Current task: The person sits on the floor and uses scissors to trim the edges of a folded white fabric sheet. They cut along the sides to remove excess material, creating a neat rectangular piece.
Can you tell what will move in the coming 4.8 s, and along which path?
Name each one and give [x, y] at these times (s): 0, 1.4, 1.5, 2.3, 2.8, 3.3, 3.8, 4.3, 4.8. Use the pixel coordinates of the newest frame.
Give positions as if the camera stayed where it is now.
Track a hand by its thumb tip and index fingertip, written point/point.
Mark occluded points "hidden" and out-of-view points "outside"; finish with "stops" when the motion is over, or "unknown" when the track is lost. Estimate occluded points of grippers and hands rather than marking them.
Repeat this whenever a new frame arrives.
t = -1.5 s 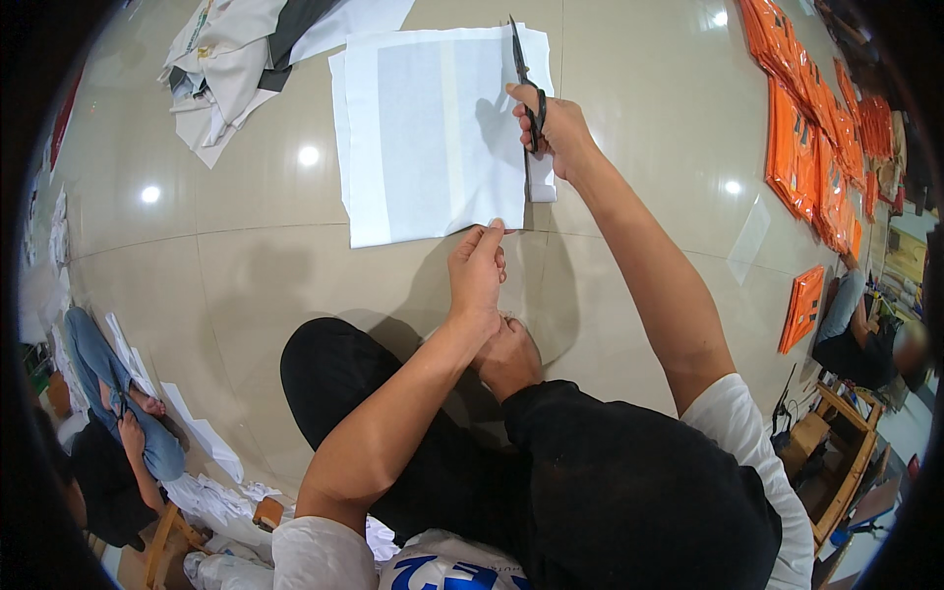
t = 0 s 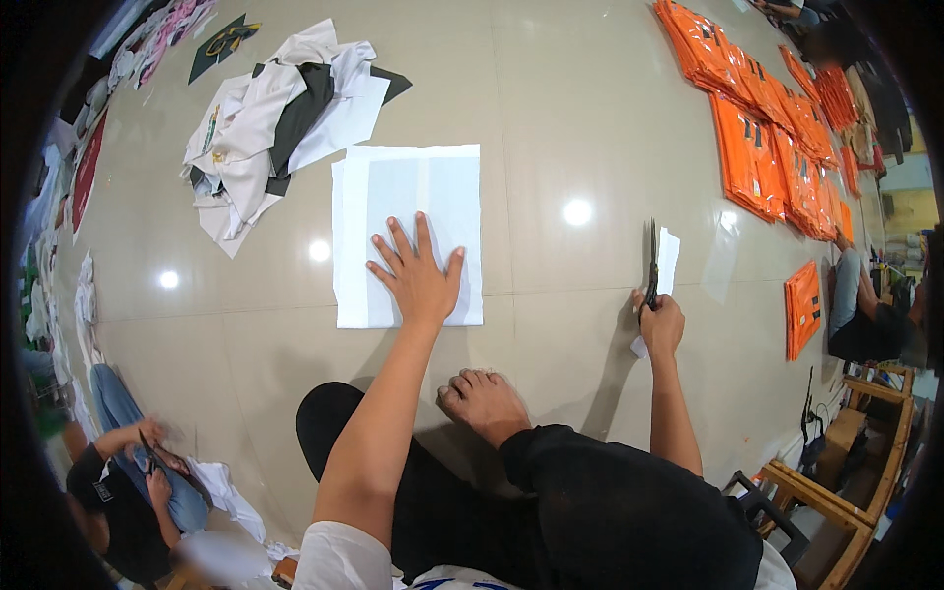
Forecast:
black scissors: [652, 274] [551, 348] [550, 346] [551, 340] [550, 336] [550, 336] [551, 331] [550, 328] [552, 322]
folded white fabric sheet: [409, 236] [464, 227] stops
left hand: [459, 253]/[418, 217] [502, 297]/[505, 293] [503, 299]/[506, 295] [535, 290]/[536, 300] stops
right hand: [637, 291]/[652, 312] [545, 369]/[546, 384] [545, 367]/[545, 383] [543, 364]/[547, 382] [542, 357]/[548, 375] [541, 357]/[549, 376] [543, 349]/[548, 367] [542, 344]/[546, 362] [543, 338]/[547, 356]

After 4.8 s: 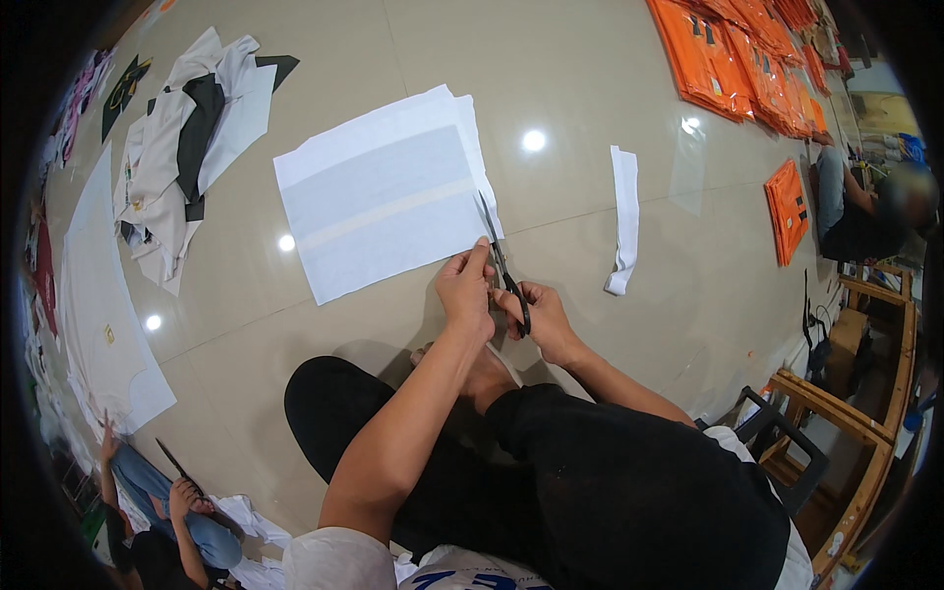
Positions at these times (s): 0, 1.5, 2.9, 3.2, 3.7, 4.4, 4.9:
black scissors: [504, 271] [498, 257] [496, 240] [494, 231] [505, 245] [510, 278] [514, 284]
left hand: [485, 239]/[485, 253] [483, 237]/[481, 252] [482, 240]/[483, 257] [481, 239]/[480, 256] [462, 216]/[455, 219] [434, 165]/[414, 129] [469, 246]/[466, 229]
right hand: [497, 291]/[508, 308] [491, 275]/[501, 290] [490, 261]/[501, 275] [490, 252]/[495, 266] [498, 267]/[512, 281] [506, 304]/[519, 317] [509, 308]/[521, 320]

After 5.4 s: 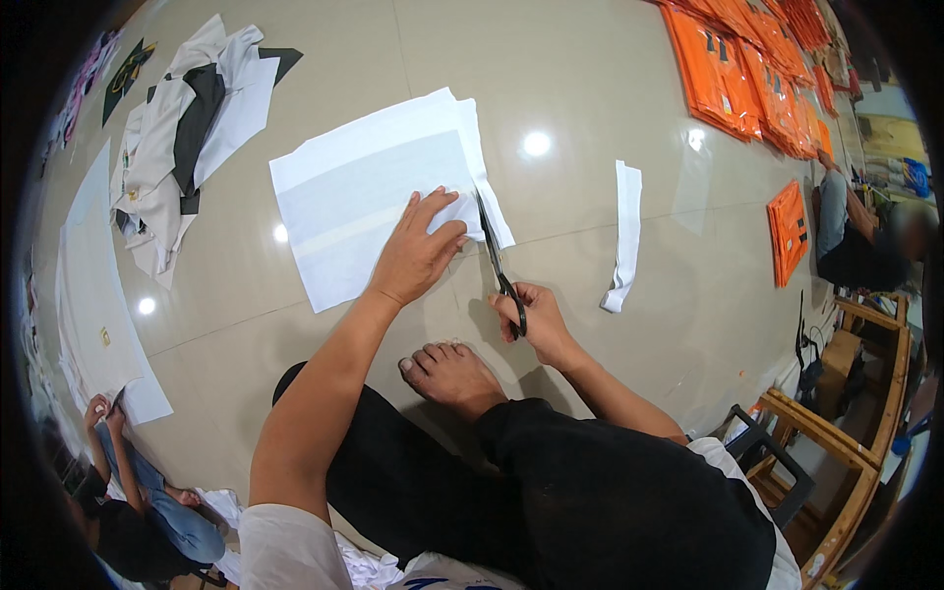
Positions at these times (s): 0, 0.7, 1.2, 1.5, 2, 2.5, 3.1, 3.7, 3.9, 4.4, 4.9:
black scissors: [500, 274] [494, 248] [493, 249] [493, 249] [493, 251] [492, 237] [491, 237] [490, 226] [489, 223] [490, 224] [486, 209]
right hand: [493, 297]/[504, 312] [486, 272]/[498, 285] [485, 273]/[499, 286] [486, 274]/[499, 287] [488, 277]/[498, 291] [483, 261]/[496, 275] [484, 261]/[496, 274] [484, 252]/[493, 262] [483, 250]/[491, 259] [485, 252]/[494, 262] [481, 233]/[496, 249]

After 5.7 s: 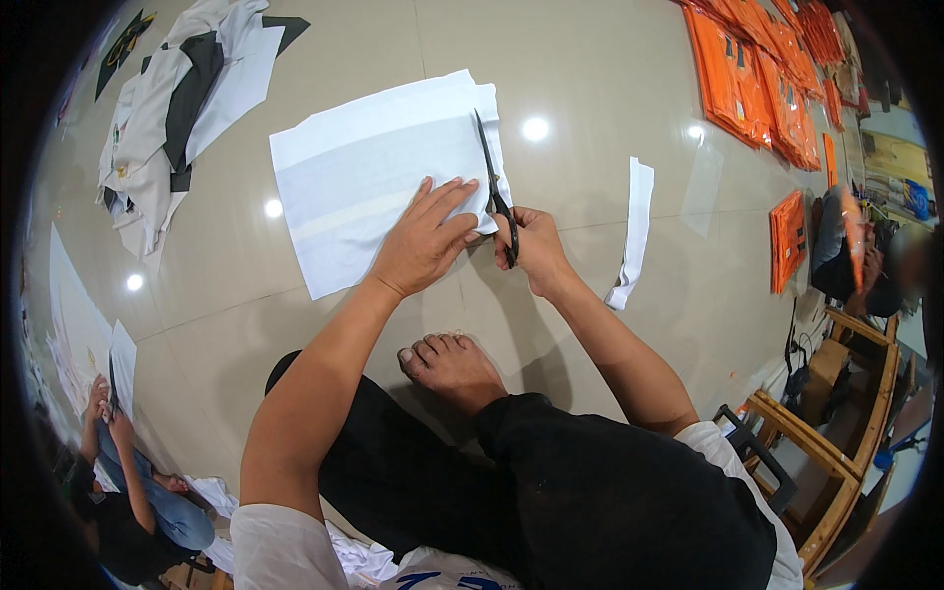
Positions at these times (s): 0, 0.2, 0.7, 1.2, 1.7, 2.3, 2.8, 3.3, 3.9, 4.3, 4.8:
black scissors: [496, 193] [496, 193] [493, 185] [492, 174] [490, 160] [486, 155] [483, 140] [620, 206] [648, 232] [644, 260] [632, 260]
folded white fabric sheet: [385, 182] [384, 182] [384, 182] [384, 182] [384, 182] [382, 183] [382, 184] [422, 206] [422, 192] [415, 177] [411, 174]
thin white fabric strip: hidden hidden hidden [497, 150] [497, 150] [497, 150] [497, 150] [602, 180] [629, 200] stops
right hand: [490, 215]/[496, 234] [489, 217]/[495, 233] [488, 212]/[498, 226] [485, 199]/[496, 218] [483, 184]/[492, 202] [475, 169]/[489, 191] [469, 155]/[486, 175] [601, 217]/[608, 236] [631, 254]/[649, 269] [621, 282]/[646, 294] [606, 296]/[626, 297]

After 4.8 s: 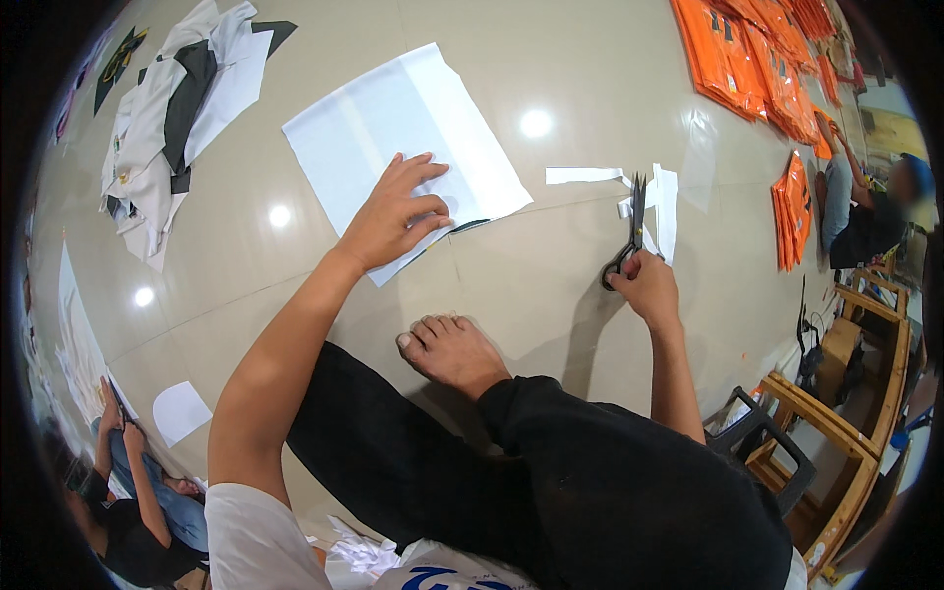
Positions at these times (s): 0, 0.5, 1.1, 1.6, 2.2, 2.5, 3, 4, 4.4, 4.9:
black scissors: [633, 236] [634, 242] [634, 242] [634, 242] [634, 242] [634, 242] [634, 242] [636, 238] [630, 267] [535, 331]
folded white fabric sheet: [404, 159] [404, 162] [406, 163] [404, 163] [407, 163] [404, 163] [408, 179] [415, 188] stops
left hand: [443, 221]/[441, 216] [442, 223]/[440, 218] [386, 173]/[361, 125] [406, 181]/[386, 130] [447, 202]/[434, 146] [416, 121]/[380, 80] [423, 139]/[390, 97] [459, 213]/[425, 171] [460, 211]/[426, 169] unknown
right hand: [610, 275]/[630, 275] [497, 215]/[489, 233] [504, 205]/[511, 218] [499, 209]/[515, 221] [508, 212]/[525, 200] [504, 223]/[510, 201] [513, 213]/[524, 209] [622, 276]/[640, 263] [623, 289]/[624, 291] [539, 356]/[552, 370]

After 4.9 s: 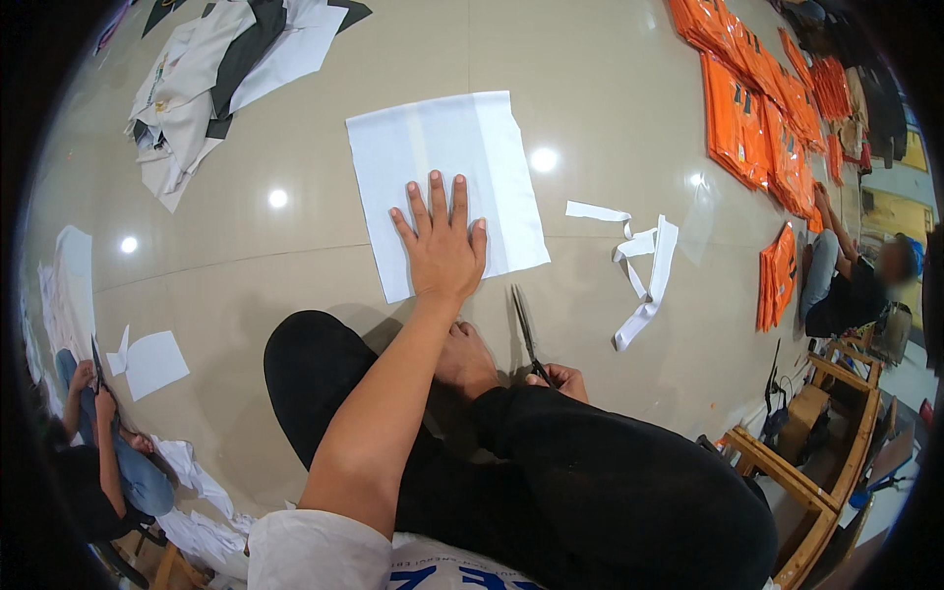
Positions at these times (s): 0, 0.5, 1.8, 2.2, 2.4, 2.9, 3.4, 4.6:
black scissors: [529, 347] [522, 328] [521, 322] [521, 313] [521, 312] [519, 311] [516, 302] [514, 294]
right hand: [527, 373]/[536, 388] [514, 351]/[520, 365] [513, 345]/[521, 360] [510, 335]/[519, 349] [509, 334]/[518, 348] [508, 334]/[518, 349] [506, 325]/[515, 342] [505, 318]/[511, 333]

